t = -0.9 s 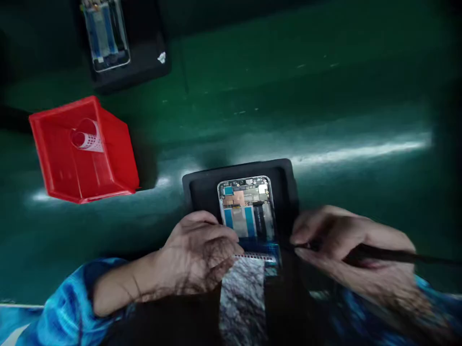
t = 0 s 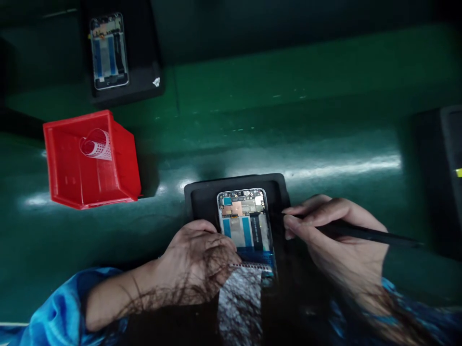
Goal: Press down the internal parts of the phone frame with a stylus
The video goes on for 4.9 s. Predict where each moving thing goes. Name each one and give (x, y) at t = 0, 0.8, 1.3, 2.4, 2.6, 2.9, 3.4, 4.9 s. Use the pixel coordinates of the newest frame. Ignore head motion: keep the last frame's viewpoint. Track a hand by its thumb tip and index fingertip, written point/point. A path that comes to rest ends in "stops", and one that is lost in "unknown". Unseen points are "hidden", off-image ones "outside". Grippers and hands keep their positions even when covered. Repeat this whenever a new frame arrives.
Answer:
black stylus: (346, 229) (344, 230) (342, 236) (337, 242) (336, 241) (335, 241) hidden hidden
white sticker strip with red dots: (240, 303) (240, 296) (240, 296) (240, 296) (239, 297) (239, 297) (240, 297) (206, 311)
black tray with phone frame: (242, 234) (242, 234) (242, 234) (242, 234) (242, 234) (242, 234) (242, 234) (252, 215)
left hand: (238, 261)/(240, 263) (232, 260)/(238, 262) (233, 262)/(238, 267) (231, 261)/(239, 264) (233, 265)/(238, 266) (232, 265)/(240, 267) (234, 264)/(239, 267) (192, 301)/(183, 280)
right hand: (283, 219)/(308, 229) (279, 214)/(298, 227) (279, 219)/(295, 231) (281, 226)/(294, 237) (279, 225)/(293, 236) (278, 225)/(290, 236) unknown

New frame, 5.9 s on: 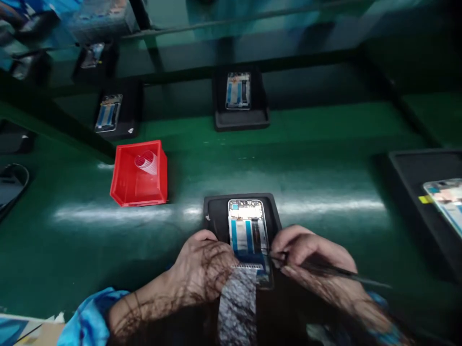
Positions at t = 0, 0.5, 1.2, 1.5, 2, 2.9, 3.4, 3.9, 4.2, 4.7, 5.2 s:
black stylus: (326, 271) (309, 256) (303, 254) (304, 256) (308, 257) (315, 222) (313, 224) (315, 231) (315, 225) (313, 226) (312, 241)
white sticker strip with red dots: (238, 304) (237, 294) (235, 291) (235, 289) (236, 294) (236, 287) (236, 286) (236, 294) stops
left hand: (234, 264)/(238, 269) (233, 260)/(236, 261) (233, 263)/(237, 263) (235, 260)/(236, 260) (233, 260)/(236, 260) (230, 258)/(236, 256) (231, 253)/(234, 257) (226, 265)/(231, 263) (226, 261)/(232, 260) (231, 255)/(235, 258) (231, 255)/(235, 257)
right hand: (285, 266)/(294, 268) (270, 258)/(280, 264) (275, 251)/(279, 268) (278, 254)/(280, 272) (270, 258)/(286, 271) (274, 216)/(290, 223) (273, 216)/(287, 225) (272, 222)/(283, 229) (278, 219)/(293, 227) (274, 218)/(288, 226) (272, 225)/(281, 234)

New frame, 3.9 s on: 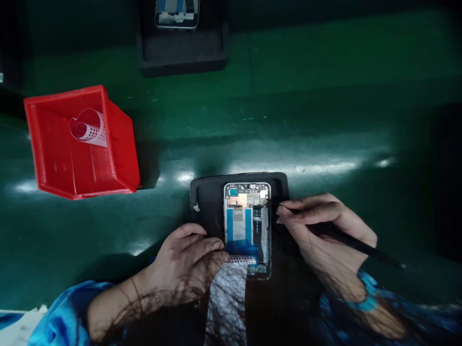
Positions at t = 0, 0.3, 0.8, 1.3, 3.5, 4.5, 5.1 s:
black stylus: (339, 235) (341, 226) (339, 228) (330, 245) (300, 319) (334, 204) (333, 207)
white sticker strip with red dots: (227, 299) (228, 301) (227, 307) (227, 307) (226, 327) (227, 298) (228, 299)
left hand: (216, 264)/(222, 259) (216, 260)/(223, 257) (223, 256)/(227, 257) stops
right hand: (277, 214)/(292, 227) (285, 211)/(306, 223) (279, 210)/(299, 223) (276, 216)/(287, 231) (244, 299)/(247, 306) (277, 193)/(297, 200) (274, 193)/(292, 201)

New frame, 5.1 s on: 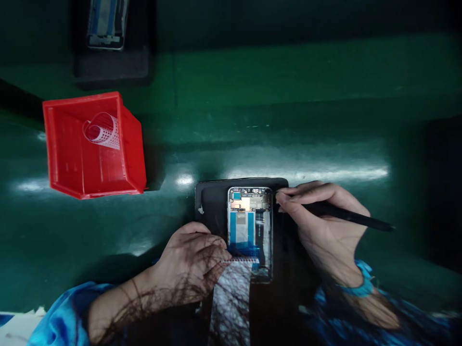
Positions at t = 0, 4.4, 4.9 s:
black stylus: (334, 211) (319, 236) (328, 219)
right hand: (277, 197)/(295, 205) (270, 210)/(273, 217) (276, 198)/(288, 210)

